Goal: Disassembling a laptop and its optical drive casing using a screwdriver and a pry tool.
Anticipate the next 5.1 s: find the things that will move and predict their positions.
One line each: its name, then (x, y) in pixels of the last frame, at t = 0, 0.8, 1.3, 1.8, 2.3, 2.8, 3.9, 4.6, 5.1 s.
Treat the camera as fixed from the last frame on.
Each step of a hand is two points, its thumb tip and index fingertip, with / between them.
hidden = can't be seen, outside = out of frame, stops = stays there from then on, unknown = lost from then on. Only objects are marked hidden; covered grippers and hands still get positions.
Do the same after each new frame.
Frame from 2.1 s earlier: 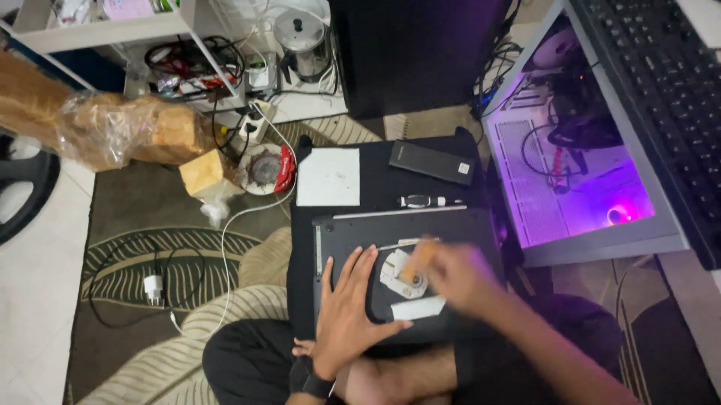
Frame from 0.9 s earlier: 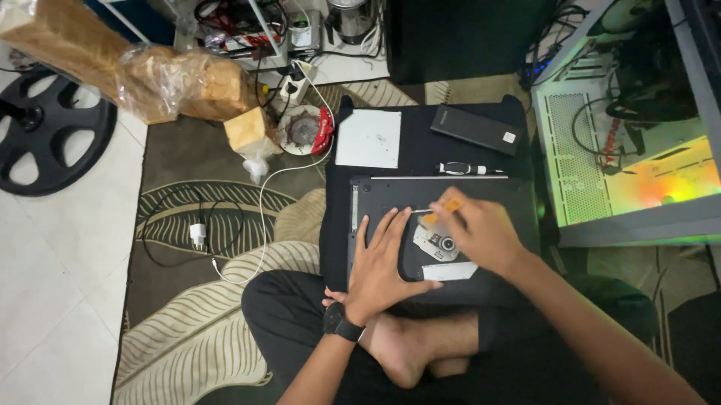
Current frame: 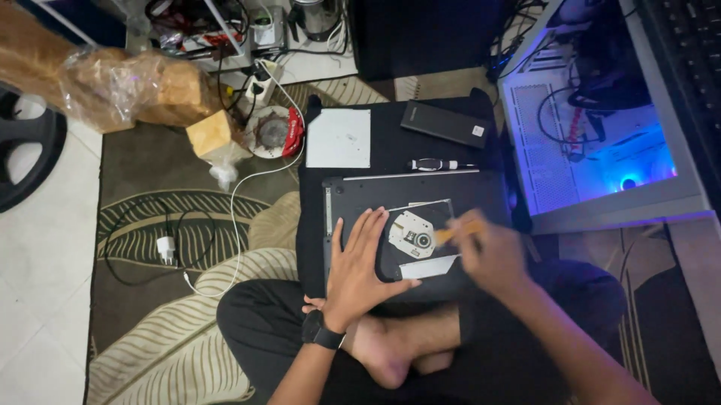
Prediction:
small orange-handled brush: (457, 231) (438, 244) (438, 252) (436, 250) (436, 251) (430, 252) (443, 249) (441, 247) (454, 243)
left hand: (420, 283)/(387, 213) (419, 246)/(410, 211) (417, 237)/(417, 215) (411, 229)/(414, 211) (409, 233)/(415, 212) (411, 231)/(418, 213) (420, 239)/(415, 212) (422, 240)/(416, 213) (443, 282)/(421, 210)
right hand: (457, 228)/(459, 237) (435, 242)/(426, 227) (432, 248)/(423, 237) (432, 244)/(426, 235) (441, 244)/(424, 234) (439, 242)/(425, 239) (432, 240)/(434, 235) (442, 241)/(429, 237) (452, 239)/(445, 218)

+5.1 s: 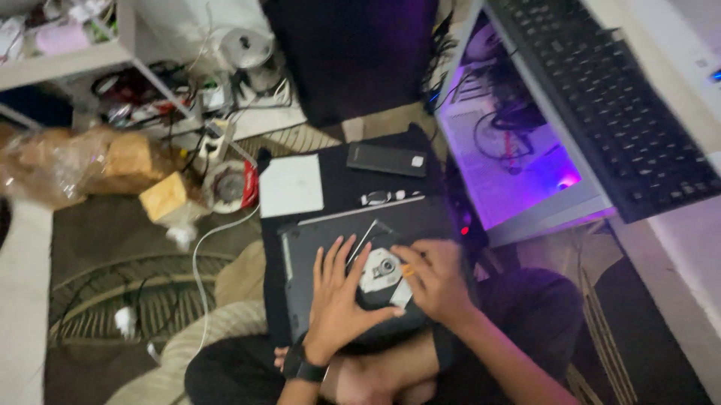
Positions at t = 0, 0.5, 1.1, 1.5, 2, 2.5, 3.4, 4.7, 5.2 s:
small orange-handled brush: (408, 271) (413, 285) (440, 252) (404, 280) (404, 272) (389, 264) (404, 253) (438, 279) (417, 274)
right hand: (406, 268)/(395, 248) (424, 270)/(413, 281) (448, 258)/(429, 262) (415, 275)/(406, 281) (406, 268)/(405, 276) (393, 262)/(388, 267) (401, 250)/(391, 251) (430, 279)/(419, 274) (416, 271)/(412, 283)

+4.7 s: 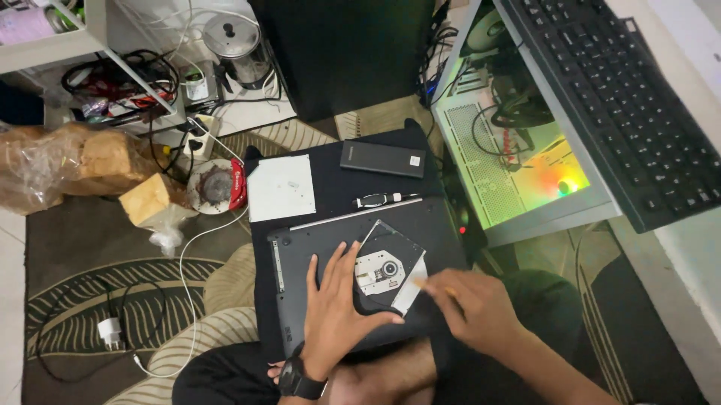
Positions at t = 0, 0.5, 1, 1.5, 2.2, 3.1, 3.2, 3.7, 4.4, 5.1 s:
laptop optical drive: (385, 268) (384, 265) (374, 272) (373, 276) (384, 271) (398, 286) (378, 318) (371, 339) (349, 325) (358, 317)
small orange-handled brush: (439, 288) (417, 281) (380, 274) (366, 259) (402, 244) (470, 274) (462, 302) (461, 311) (442, 349) (460, 324)
left hand: (406, 321)/(357, 246) (405, 323)/(361, 246) (400, 324)/(347, 246) (394, 316)/(341, 245) (393, 315)/(346, 244) (378, 321)/(323, 254) (356, 311)/(362, 289) (349, 321)/(364, 312) (330, 318)/(329, 304) (345, 344)/(350, 334)
right hand: (432, 288)/(420, 282) (416, 279)/(412, 290) (373, 279)/(364, 281) (365, 259)/(358, 253) (403, 242)/(391, 232) (442, 278)/(469, 294) (426, 315)/(432, 296) (451, 318)/(418, 324) (449, 362)/(429, 343) (466, 324)/(456, 324)

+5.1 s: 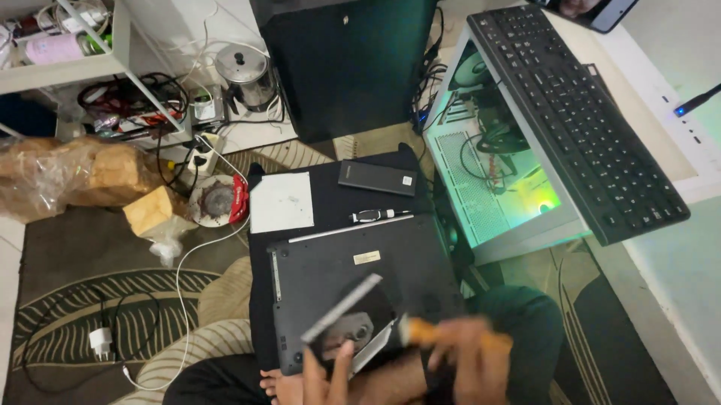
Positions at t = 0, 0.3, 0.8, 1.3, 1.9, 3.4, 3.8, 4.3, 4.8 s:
laptop optical drive: (356, 327) (383, 344) (363, 337) (374, 316) (415, 305) (362, 363) (361, 362) (365, 365) (369, 363)
small orange-handled brush: (453, 335) (433, 327) (440, 311) (463, 323) (446, 330) (421, 343) (420, 344) (399, 381) (395, 369)
left hand: (344, 354)/(349, 344) (377, 359)/(373, 340) (373, 364)/(341, 323) (363, 327)/(372, 313) (379, 322)/(399, 307) (339, 347)/(258, 380) (317, 350)/(256, 377) (323, 356)/(388, 318) (328, 348)/(399, 325)
right hand: (458, 335)/(449, 336) (437, 318)/(416, 323) (453, 316)/(432, 301) (467, 333)/(452, 320) (450, 328)/(439, 335) (418, 346)/(405, 348) (413, 351)/(408, 353) (406, 363)/(398, 374) (333, 345)/(265, 378)

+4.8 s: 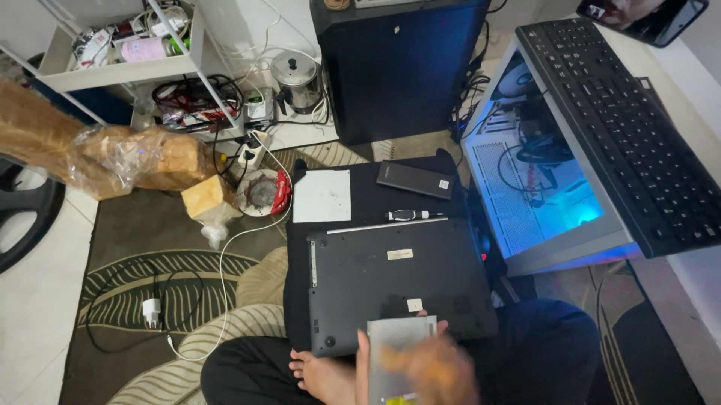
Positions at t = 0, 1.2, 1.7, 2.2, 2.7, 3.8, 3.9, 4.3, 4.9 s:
laptop optical drive: (394, 347) (369, 353) (391, 365) (378, 371) (368, 379) (271, 267) (251, 290) (246, 396) (267, 332)
small orange-handled brush: (417, 364) (450, 371) (430, 345) (439, 328) (460, 299) (391, 180) (363, 168) (335, 159) (345, 145)
left hand: (356, 327)/(426, 315) (324, 340)/(356, 303) (353, 334)/(328, 342) (360, 393)/(370, 317) (354, 399)/(366, 311) (276, 248)/(266, 221) (218, 266)/(260, 248) (237, 381)/(252, 357) (253, 326)/(232, 303)
right hand: (358, 334)/(293, 356) (321, 339)/(287, 354) (340, 351)/(323, 352) (451, 313)/(431, 326) (462, 287)/(449, 300) (379, 185)/(377, 191) (352, 173)/(358, 168) (326, 179)/(325, 165) (336, 159)/(336, 160)

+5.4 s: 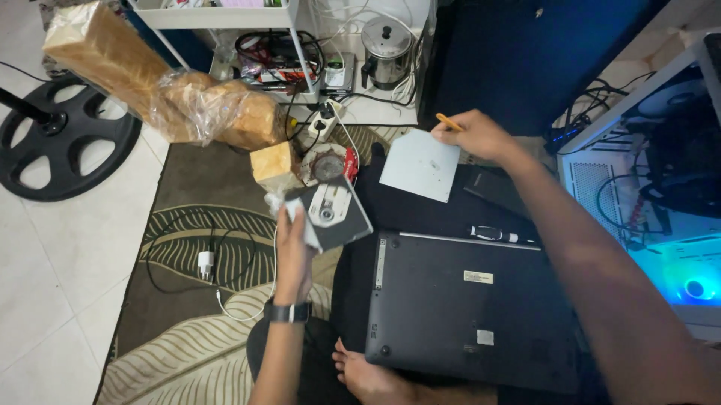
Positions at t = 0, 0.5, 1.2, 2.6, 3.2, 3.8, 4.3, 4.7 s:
laptop optical drive: (330, 214) (396, 203) hidden hidden hidden hidden hidden hidden
small orange-handled brush: (449, 121) (448, 130) (430, 148) (515, 312) (545, 299) (457, 312) (402, 319) (412, 260)
white metal drive cover plate: (420, 164) (421, 174) (407, 188) (413, 188) stops
left hand: (303, 205)/(298, 195) (380, 171)/(377, 162) (381, 183)/(372, 172) (434, 296)/(425, 261) (433, 295)/(426, 262) (409, 282)/(410, 251) (391, 280)/(391, 247) (389, 278)/(391, 252)
right hand: (432, 140)/(431, 136) (432, 145)/(431, 142) (418, 159)/(418, 156) (519, 321)/(513, 311) (537, 305)/(527, 306) (468, 315)/(465, 317) (404, 317)/(413, 325) (412, 265)/(419, 255)

